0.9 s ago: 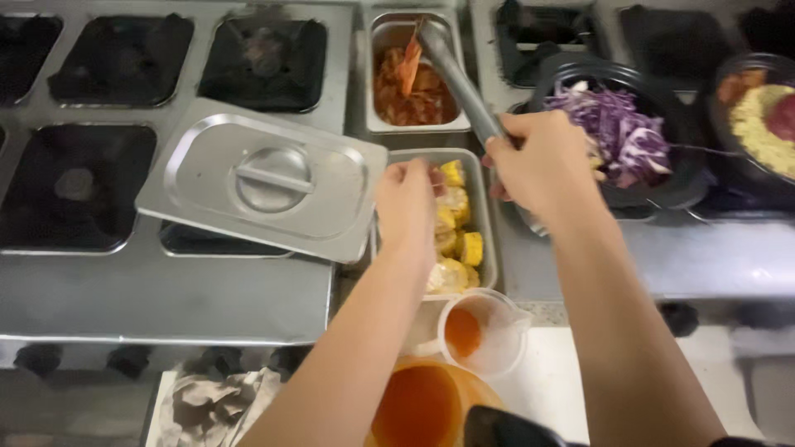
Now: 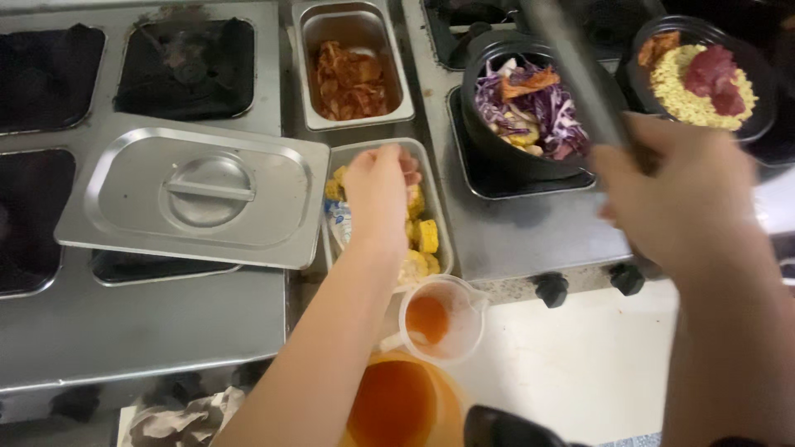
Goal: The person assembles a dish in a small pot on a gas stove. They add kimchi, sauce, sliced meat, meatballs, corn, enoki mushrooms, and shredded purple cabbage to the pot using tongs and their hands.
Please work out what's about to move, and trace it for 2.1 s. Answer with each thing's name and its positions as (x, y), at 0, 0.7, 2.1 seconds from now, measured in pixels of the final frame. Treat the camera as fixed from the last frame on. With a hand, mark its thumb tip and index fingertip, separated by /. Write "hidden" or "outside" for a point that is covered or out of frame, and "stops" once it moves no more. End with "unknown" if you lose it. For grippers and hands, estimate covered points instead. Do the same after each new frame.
metal tongs: (599, 118) (382, 100) (613, 149)
left hand: (394, 150)/(402, 156) (365, 162)/(372, 165) (416, 154)/(421, 162)
right hand: (598, 157)/(601, 150) (411, 110)/(415, 114) (617, 175)/(617, 165)

